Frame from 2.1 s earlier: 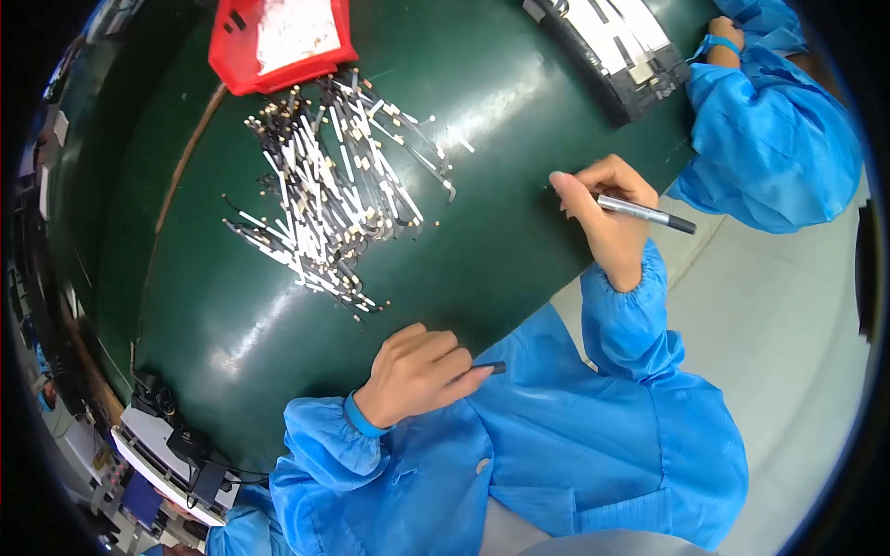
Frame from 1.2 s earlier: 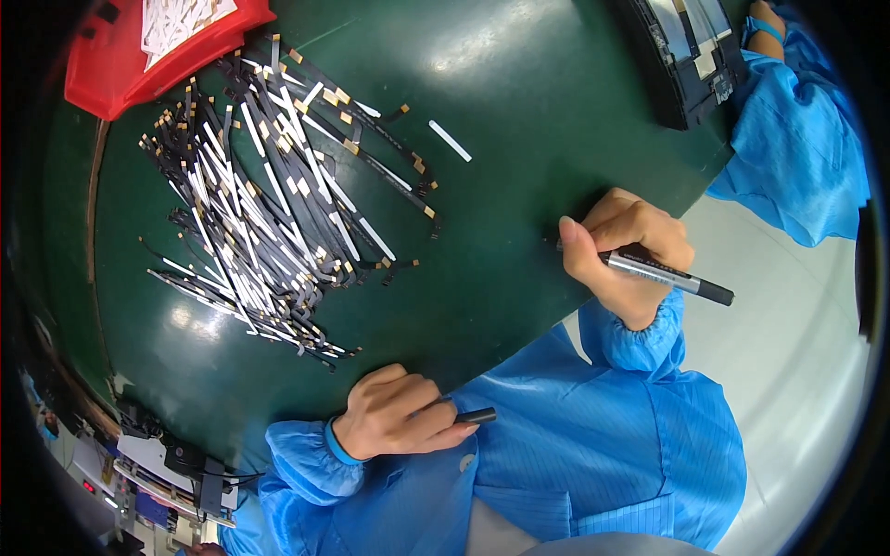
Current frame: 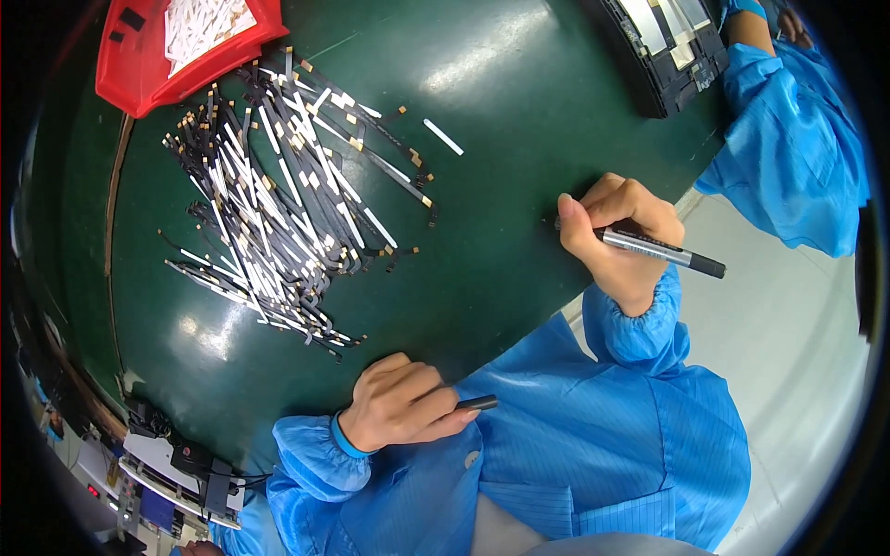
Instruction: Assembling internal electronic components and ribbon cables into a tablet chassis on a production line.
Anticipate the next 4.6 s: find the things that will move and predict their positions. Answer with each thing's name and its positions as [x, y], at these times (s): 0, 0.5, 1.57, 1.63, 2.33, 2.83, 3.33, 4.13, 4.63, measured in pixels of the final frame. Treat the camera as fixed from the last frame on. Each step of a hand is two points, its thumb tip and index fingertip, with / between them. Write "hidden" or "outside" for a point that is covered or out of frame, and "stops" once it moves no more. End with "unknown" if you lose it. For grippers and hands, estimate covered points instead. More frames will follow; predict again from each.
silver and black marker pen: [642, 245] [643, 245] [647, 244] [649, 243] [650, 244] [651, 244] [664, 239] [765, 228] [571, 341]
black tweezers: [460, 404] [460, 404] hidden hidden [459, 405] [460, 404] [459, 405] [448, 393] [429, 382]
right hand: [559, 204]/[587, 225] [559, 203]/[586, 225] [565, 202]/[592, 222] [566, 202]/[594, 222] [570, 199]/[599, 220] [572, 199]/[599, 223] [589, 188]/[615, 217] [784, 219]/[776, 163] [557, 329]/[508, 291]

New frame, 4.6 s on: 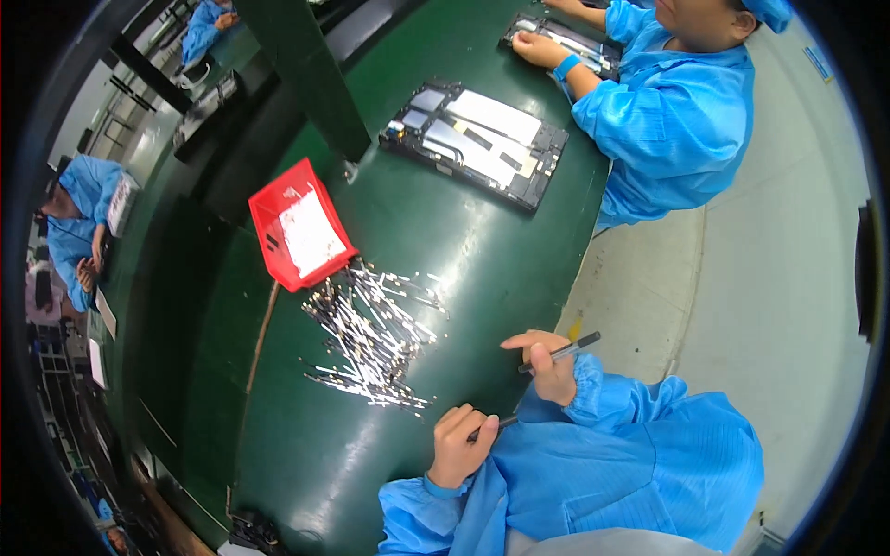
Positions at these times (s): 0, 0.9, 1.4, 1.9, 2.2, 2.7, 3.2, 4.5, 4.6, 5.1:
silver and black marker pen: [559, 353] [539, 331] [514, 353] [498, 363] [504, 374] [504, 380] [505, 387] stops
black tweezers: [488, 428] [475, 416] [451, 404] [445, 402] [450, 404] [451, 407] [455, 409] [449, 406] stops
left hand: [494, 416]/[481, 431] [481, 404]/[474, 413] [454, 394]/[457, 388] [452, 389]/[456, 386] [460, 389]/[464, 389] [457, 393]/[462, 401] stops
right hand: [538, 346]/[508, 345] [512, 317]/[518, 308] [504, 354]/[496, 356] [488, 369]/[481, 370] [491, 376]/[473, 381] [494, 370]/[471, 384] [494, 379]/[483, 399] [487, 391]/[481, 401] stops

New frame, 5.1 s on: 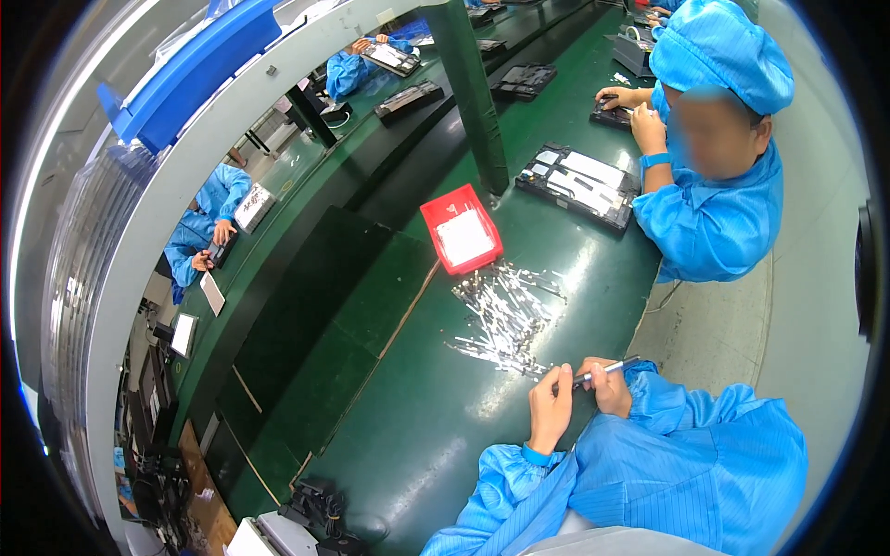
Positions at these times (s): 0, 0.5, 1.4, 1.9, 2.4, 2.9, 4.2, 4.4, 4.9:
silver and black marker pen: [605, 370] [601, 370] [638, 351] [644, 388] hidden hidden hidden hidden hidden
black tweezers: [559, 385] [555, 387] [575, 382] [573, 385] stops
left hand: [567, 367]/[569, 383] [563, 367]/[567, 380] [581, 363]/[583, 375] [583, 368]/[583, 382] stops
right hand: [592, 366]/[584, 384] [590, 365]/[582, 383] [634, 341]/[615, 351] [650, 397]/[648, 389] [633, 380]/[632, 378] [620, 377]/[620, 375] [640, 298]/[632, 285] [627, 304]/[616, 280] [618, 311]/[609, 286]

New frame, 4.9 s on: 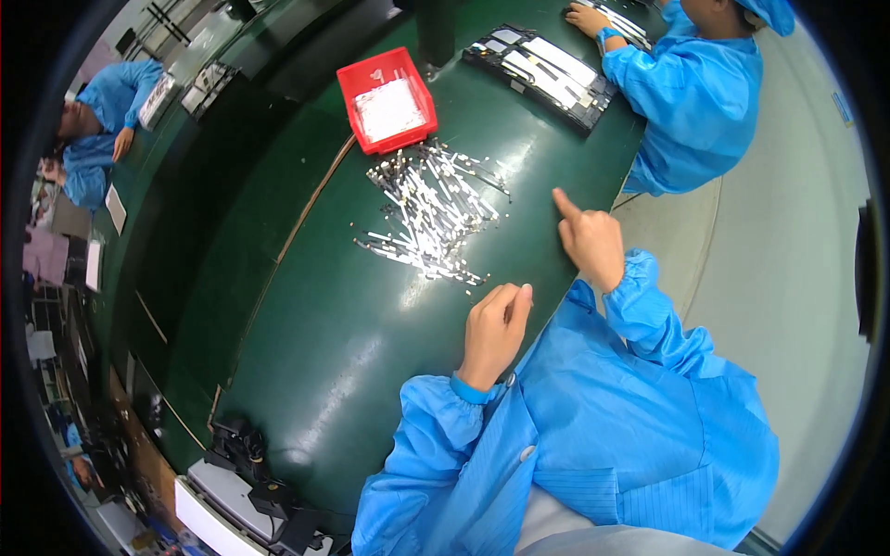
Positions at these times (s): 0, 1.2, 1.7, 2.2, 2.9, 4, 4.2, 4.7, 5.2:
black tweezers: [512, 310] [508, 309] [509, 312] [502, 310] [399, 265] [396, 268] [383, 266] [405, 239] [392, 253]
left hand: [527, 289]/[522, 305] [523, 289]/[520, 303] [525, 291]/[521, 306] [518, 291]/[515, 304] [369, 280]/[368, 243] [389, 259]/[396, 249] [385, 255]/[386, 242] [404, 236]/[398, 224] [394, 240]/[393, 227]
right hand: [568, 223]/[561, 192] [588, 212]/[556, 188] [572, 213]/[567, 187] [547, 234]/[548, 199] [539, 117]/[485, 113] [467, 260]/[465, 268] [460, 260]/[457, 269] [555, 171]/[566, 142] [543, 211]/[556, 169]

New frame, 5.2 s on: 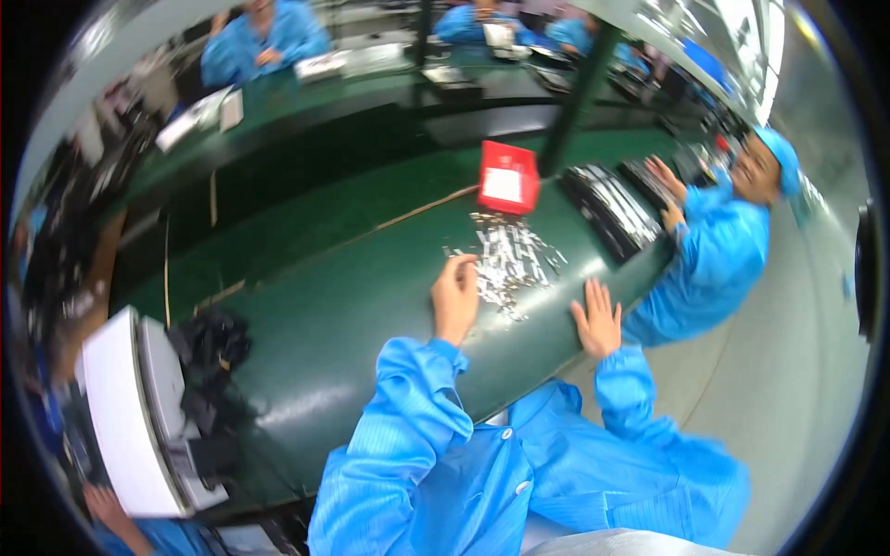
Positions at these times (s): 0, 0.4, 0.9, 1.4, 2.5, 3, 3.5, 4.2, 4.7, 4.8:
black tweezers: [463, 275] [449, 267] [443, 266] [436, 275] [433, 282] [436, 285] [442, 284] [440, 290] [459, 293] [450, 283]
left hand: [472, 265]/[474, 258] [460, 260]/[461, 253] [456, 260]/[456, 251] [444, 263]/[445, 254] [436, 268]/[435, 263] [440, 272]/[438, 268] [445, 274]/[443, 269] [444, 277]/[442, 272] [460, 281]/[458, 275] [452, 272]/[448, 264]
right hand: [573, 306]/[591, 282] [541, 304]/[578, 283] unknown

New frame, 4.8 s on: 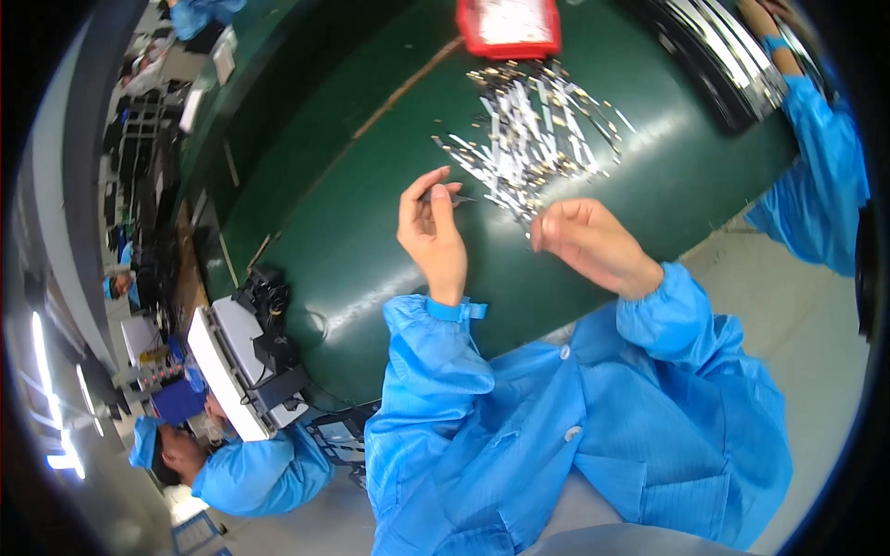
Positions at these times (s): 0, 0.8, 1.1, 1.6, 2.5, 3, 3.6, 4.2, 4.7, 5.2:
black tweezers: [439, 199] [232, 436] [290, 450] [370, 474] [289, 477] [305, 480] [282, 492] [303, 483] [310, 484] [299, 483]
left hand: [437, 186]/[436, 172] [265, 536]/[209, 531] outside outside [300, 541]/outside [314, 548]/outside outside [311, 555]/outside [315, 554]/outside outside
right hand: [548, 230]/[544, 238] [388, 305]/[390, 299] [398, 303]/[403, 294] [403, 309]/[399, 305] [409, 286]/[403, 285] [417, 289]/[402, 285] [409, 302]/[401, 299] [411, 297]/[406, 289] [415, 299]/[410, 290] [410, 306]/[404, 297]

